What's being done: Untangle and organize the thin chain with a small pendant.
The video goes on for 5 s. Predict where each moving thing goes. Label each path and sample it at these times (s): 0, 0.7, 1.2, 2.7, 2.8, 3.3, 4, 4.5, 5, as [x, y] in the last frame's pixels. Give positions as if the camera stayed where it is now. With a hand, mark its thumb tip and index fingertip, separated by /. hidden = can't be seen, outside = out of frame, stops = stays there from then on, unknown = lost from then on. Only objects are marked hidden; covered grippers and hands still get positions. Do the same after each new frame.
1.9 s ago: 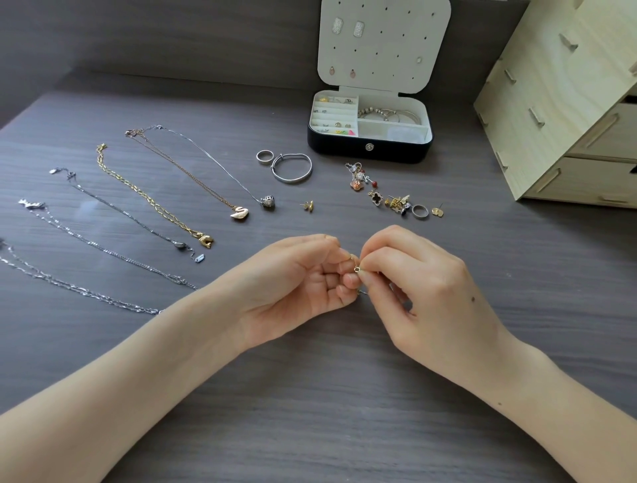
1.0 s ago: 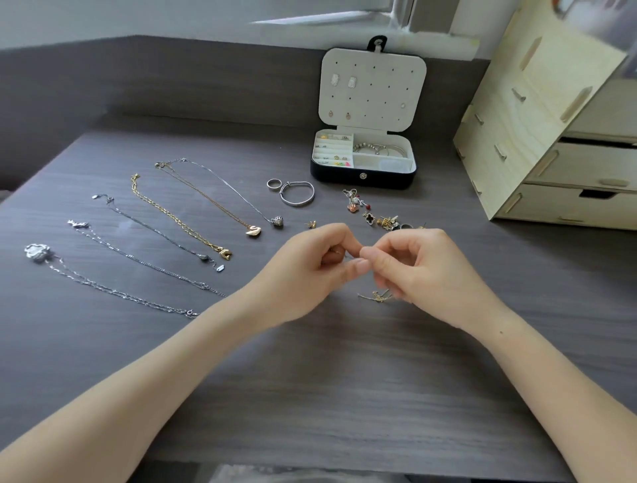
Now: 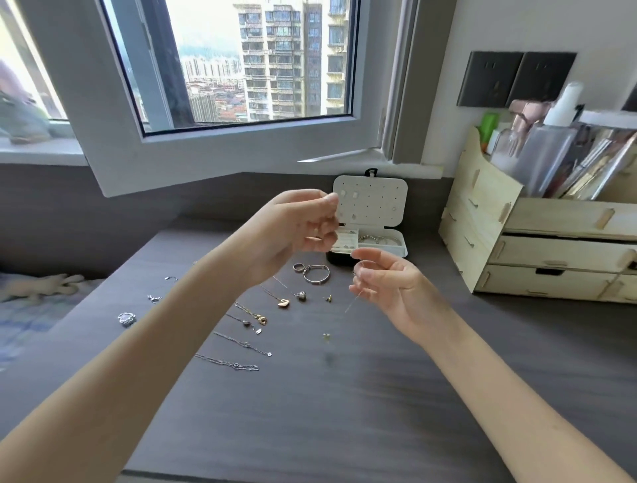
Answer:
thin gold necklace with butterfly pendant: [350, 297] [289, 261] [300, 284] [294, 274] stops
thin silver chain: [359, 274] [359, 274] hidden [358, 274] [358, 273] [362, 270] [359, 257] [360, 277] [363, 350]
left hand: [345, 201]/[332, 219] [261, 218]/[257, 225] [272, 233]/[268, 233] [355, 274]/[353, 271] [359, 273]/[355, 270] [354, 269]/[349, 274] [347, 260]/[347, 256] [333, 262]/[334, 257] [331, 329]/[332, 330]
right hand: [359, 276]/[349, 258] [322, 287]/[315, 289] [341, 288]/[346, 298] [366, 279]/[368, 280] [377, 282]/[379, 284] [370, 289]/[379, 289] [367, 278]/[357, 255] [366, 296]/[359, 298] [375, 349]/[369, 361]

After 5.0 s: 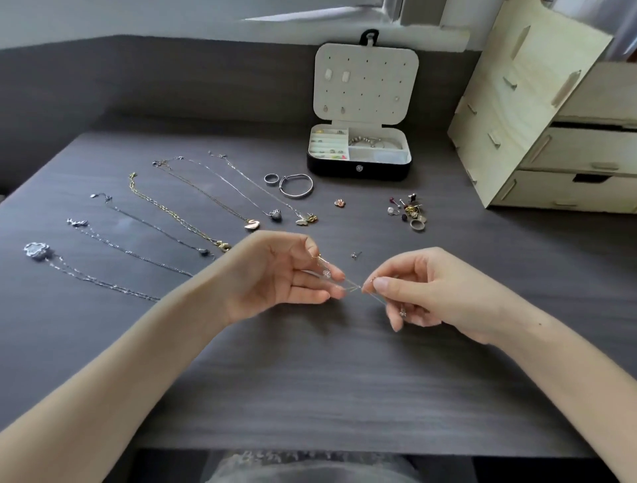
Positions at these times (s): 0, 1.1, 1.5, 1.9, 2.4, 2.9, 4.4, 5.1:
thin silver chain: [356, 287] [355, 285] [356, 286] [361, 282] [354, 280] [353, 284] [342, 276] [328, 273]
small gold earring: hidden hidden [350, 263] [352, 251] [350, 253] [363, 237] hidden hidden
left hand: [314, 260]/[315, 261] [343, 274]/[345, 277] [340, 272]/[347, 276] [340, 273]/[347, 271] [356, 269]/[356, 280] [352, 270]/[357, 279] [336, 246]/[351, 254] [326, 241]/[335, 243]
right hand: [370, 282]/[363, 297] [345, 269]/[348, 275] [353, 259]/[353, 272] [357, 250]/[359, 259] [352, 255]/[355, 258] [369, 237]/[375, 244] [341, 257]/[341, 265] [325, 275]/[311, 277]

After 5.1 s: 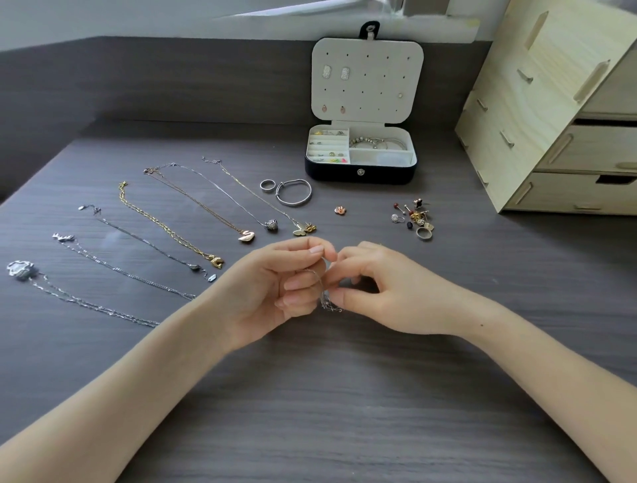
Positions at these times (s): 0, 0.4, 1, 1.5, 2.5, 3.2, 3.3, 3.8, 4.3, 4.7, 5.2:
thin silver chain: [326, 292] [323, 283] [345, 281] [342, 268] [347, 255] [358, 266] [362, 269] [338, 246] [340, 281] [340, 285] [347, 274]
silver hook earring with bead: hidden hidden [350, 275] [354, 257] [351, 240] [353, 251] [353, 249] [401, 230] hidden hidden hidden
left hand: [323, 258]/[333, 261] [322, 258]/[334, 261] [335, 275]/[333, 282] [333, 259]/[335, 274] [321, 251]/[318, 259] [362, 277]/[365, 284] [359, 282]/[360, 290] [324, 247]/[319, 254] [325, 242]/[320, 244] [327, 253]/[319, 261] [344, 292]/[324, 270]
right hand: [323, 293]/[309, 295] [315, 304]/[315, 305] [349, 269]/[344, 271] [355, 246]/[352, 262] [362, 243]/[359, 253] [357, 255]/[357, 263] [361, 252]/[360, 259] [401, 229]/[407, 242] [338, 270]/[327, 268] [358, 269]/[354, 277] [351, 260]/[352, 270]

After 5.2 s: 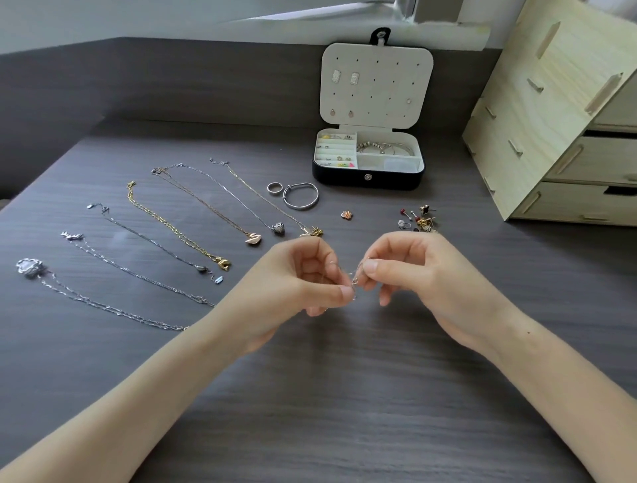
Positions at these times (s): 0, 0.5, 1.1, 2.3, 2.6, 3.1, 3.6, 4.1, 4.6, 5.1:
thin silver chain: [354, 280] [355, 292] [356, 291] [358, 289] [353, 293] [343, 293] [352, 294] [352, 301] [335, 309] [342, 305]
left hand: [351, 298]/[332, 275] [352, 299]/[329, 276] [341, 294]/[321, 278] [338, 293]/[329, 284] [339, 298]/[324, 280] [342, 284]/[320, 273] [348, 280]/[324, 280] [340, 278]/[327, 278] [338, 273]/[322, 271] [336, 273]/[335, 272]
right hand: [359, 266]/[359, 276] [358, 264]/[362, 275] [366, 290]/[358, 285] [386, 294]/[367, 295] [366, 310]/[356, 310] [367, 308]/[351, 315] [388, 309]/[368, 318] [384, 313]/[361, 307] [332, 311]/[347, 307] [348, 307]/[356, 311]

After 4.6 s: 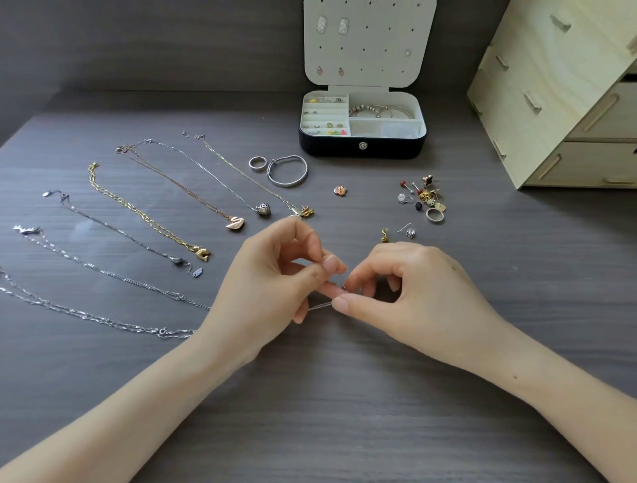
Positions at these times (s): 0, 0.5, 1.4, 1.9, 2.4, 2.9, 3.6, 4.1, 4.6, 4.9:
thin silver chain: [330, 302] [338, 296] [350, 287] [353, 291] [347, 290] [349, 297] [341, 290] [334, 287] [349, 293] [350, 291]
left hand: [332, 259]/[313, 259] [330, 260]/[328, 260] [355, 288]/[349, 290] [354, 291]/[350, 296] [356, 292]/[350, 296] [344, 271]/[347, 291] [344, 273]/[341, 287] [341, 272]/[343, 284] [340, 275]/[339, 286] [349, 275]/[339, 290]
right hand: [327, 304]/[344, 298] [345, 298]/[355, 303] [353, 292]/[354, 293] [347, 282]/[347, 288] [350, 288]/[352, 295] [346, 282]/[353, 289] [349, 272]/[348, 279] [338, 284]/[341, 270] [345, 281]/[344, 291] [349, 275]/[348, 288]

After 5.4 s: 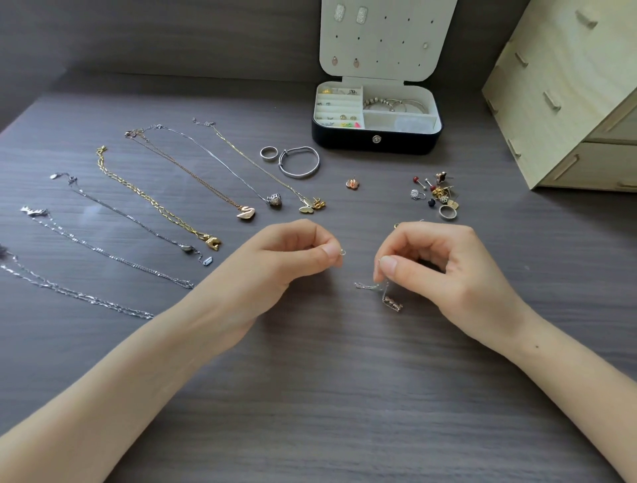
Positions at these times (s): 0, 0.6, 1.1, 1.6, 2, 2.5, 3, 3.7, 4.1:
thin silver chain: [376, 287] [365, 271] [356, 270] [355, 269] [367, 268] [370, 263] [369, 271] [373, 267] [378, 282]
left hand: [340, 251]/[341, 268] [303, 208]/[300, 217] [313, 204]/[310, 221] [324, 239]/[325, 228] [361, 268]/[362, 264] [356, 257]/[354, 261] [350, 253]/[348, 264] [347, 243]/[334, 254] [378, 265]/[362, 253]
right hand: [380, 260]/[383, 277] [375, 275]/[379, 254] [360, 266]/[364, 263] [349, 257]/[357, 260] [349, 250]/[360, 260] [362, 238]/[368, 249] [363, 257]/[349, 262] [363, 251]/[371, 272] [361, 250]/[366, 272]

